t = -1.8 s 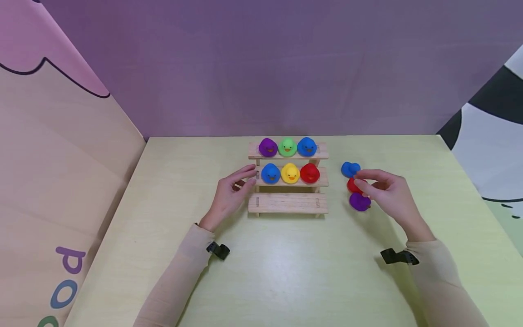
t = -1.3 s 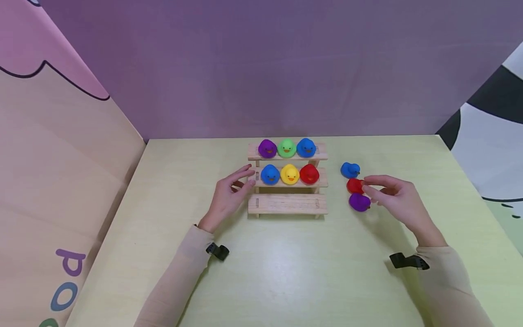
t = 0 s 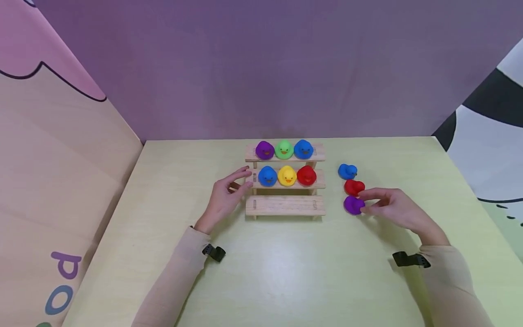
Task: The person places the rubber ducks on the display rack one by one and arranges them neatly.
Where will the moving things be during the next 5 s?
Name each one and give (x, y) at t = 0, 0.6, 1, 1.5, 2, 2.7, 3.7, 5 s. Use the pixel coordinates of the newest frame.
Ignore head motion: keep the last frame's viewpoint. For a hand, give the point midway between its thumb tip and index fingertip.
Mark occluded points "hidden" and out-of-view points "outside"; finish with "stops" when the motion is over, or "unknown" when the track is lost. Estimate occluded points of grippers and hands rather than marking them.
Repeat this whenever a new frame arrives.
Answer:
purple rubber duck: (354, 205) (354, 206) (354, 207) (351, 201) (343, 199) (314, 201) (274, 202) (268, 203)
right hand: (365, 201) (365, 202) (365, 201) (363, 197) (356, 195) (327, 199) (287, 200) (279, 202)

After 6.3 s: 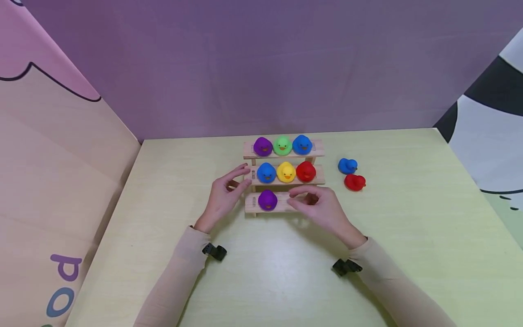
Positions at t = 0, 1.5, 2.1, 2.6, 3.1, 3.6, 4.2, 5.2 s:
red rubber duck: (355, 183) (355, 183) (355, 183) (354, 182) (354, 183) (356, 185) (350, 187) (329, 197)
right hand: (299, 197) (369, 171) (366, 177) (366, 178) (365, 178) (366, 180) (359, 183) (339, 196)

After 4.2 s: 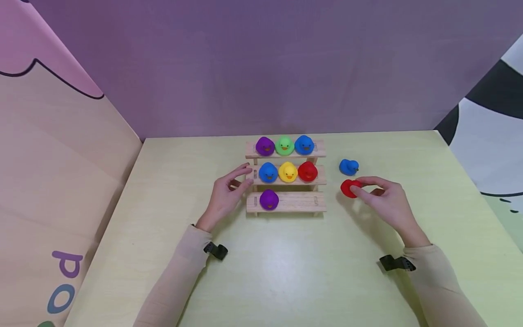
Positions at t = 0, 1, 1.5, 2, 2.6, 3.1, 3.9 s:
red rubber duck: (351, 188) (330, 198) (313, 201) (298, 200) (290, 200) stops
right hand: (361, 184) (340, 196) (322, 199) (308, 199) (299, 200) stops

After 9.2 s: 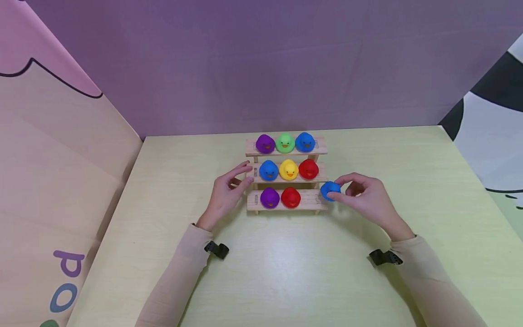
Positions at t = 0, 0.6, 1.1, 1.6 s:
blue rubber duck: (330, 191) (314, 198) (310, 198) (309, 198)
right hand: (339, 189) (323, 196) (318, 198) (317, 199)

